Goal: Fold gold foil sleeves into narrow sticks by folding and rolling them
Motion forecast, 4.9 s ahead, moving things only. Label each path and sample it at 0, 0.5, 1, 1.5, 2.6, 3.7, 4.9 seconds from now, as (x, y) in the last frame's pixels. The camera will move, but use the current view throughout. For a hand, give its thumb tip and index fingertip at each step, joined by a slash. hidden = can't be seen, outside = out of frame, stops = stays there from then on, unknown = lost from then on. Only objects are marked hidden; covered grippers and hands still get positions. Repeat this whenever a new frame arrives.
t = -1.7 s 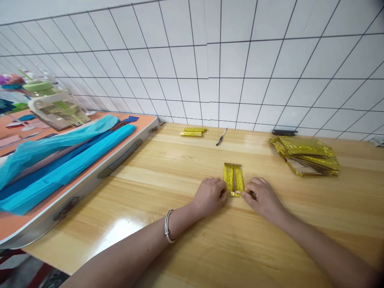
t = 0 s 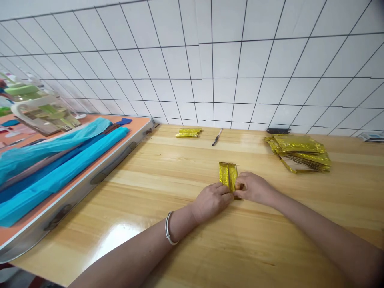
left hand: (231, 199)/(230, 201) (232, 197)/(233, 199) (231, 195)/(230, 197) (230, 194)/(231, 195) (232, 194)/(231, 196) (231, 194)/(232, 192) (232, 193)/(232, 192)

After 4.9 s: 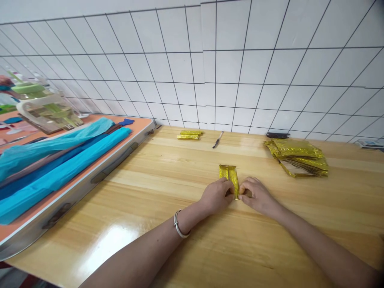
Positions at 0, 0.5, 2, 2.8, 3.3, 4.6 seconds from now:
left hand: (231, 196)/(232, 194) (228, 198)/(230, 194) (224, 201)/(225, 195) (223, 194)/(221, 197) (222, 195)/(222, 193) (228, 208)/(232, 203)
right hand: (242, 196)/(242, 195) (243, 202)/(237, 203) (244, 200)/(235, 194) (239, 196)/(238, 199) stops

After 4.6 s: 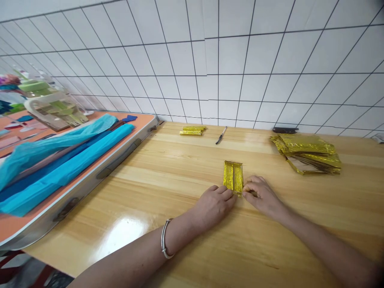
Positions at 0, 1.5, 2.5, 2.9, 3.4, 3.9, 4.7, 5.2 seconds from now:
gold foil sleeve: (233, 178) (233, 178) (231, 175) (231, 171) stops
left hand: (232, 206)/(236, 201) (219, 206)/(235, 201) (215, 194)/(221, 172) (214, 176)/(220, 171) (215, 177)/(221, 169) (216, 175)/(219, 174) stops
right hand: (245, 193)/(245, 196) (243, 211)/(236, 199) (253, 189)/(242, 181) (251, 181)/(243, 171) (250, 180)/(243, 171) (252, 177)/(245, 168) (251, 178)/(246, 176) (251, 177)/(247, 176)

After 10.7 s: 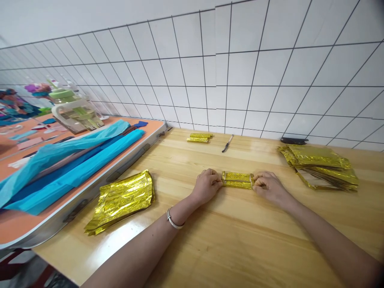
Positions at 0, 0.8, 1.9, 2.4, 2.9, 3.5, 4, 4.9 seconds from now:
gold foil sleeve: (238, 180) (238, 180) (238, 180) (238, 180) (237, 179) (238, 180) (238, 182) (240, 192)
left hand: (221, 183)/(222, 184) (222, 183)/(221, 185) (221, 182)/(220, 183) (229, 193)/(233, 191) (232, 198)/(237, 194) (227, 194)/(233, 194) (223, 188)/(231, 189) (224, 196)/(227, 196)
right hand: (256, 188)/(257, 189) (255, 187)/(257, 189) (255, 186)/(259, 188) (257, 185)/(257, 185) (248, 198)/(240, 187) (262, 198)/(254, 190) (258, 192)/(251, 189) (263, 204)/(253, 201)

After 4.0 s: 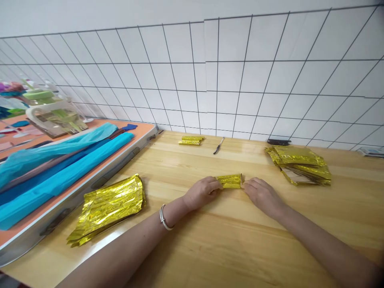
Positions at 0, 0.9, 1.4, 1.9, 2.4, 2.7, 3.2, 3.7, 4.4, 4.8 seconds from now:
gold foil sleeve: (229, 182) (230, 191) stops
left hand: (214, 189)/(222, 189) (215, 196)/(218, 196) (214, 199)/(218, 200) (214, 195)/(217, 195) (214, 187)/(217, 188) (215, 185)/(216, 188) (215, 187)/(214, 187) (216, 190)/(214, 191) (215, 190)/(213, 190) (213, 189)/(213, 190)
right hand: (247, 191)/(241, 188) (251, 201)/(243, 199) (252, 201)/(245, 201) (250, 198)/(245, 196) (248, 190)/(246, 192) stops

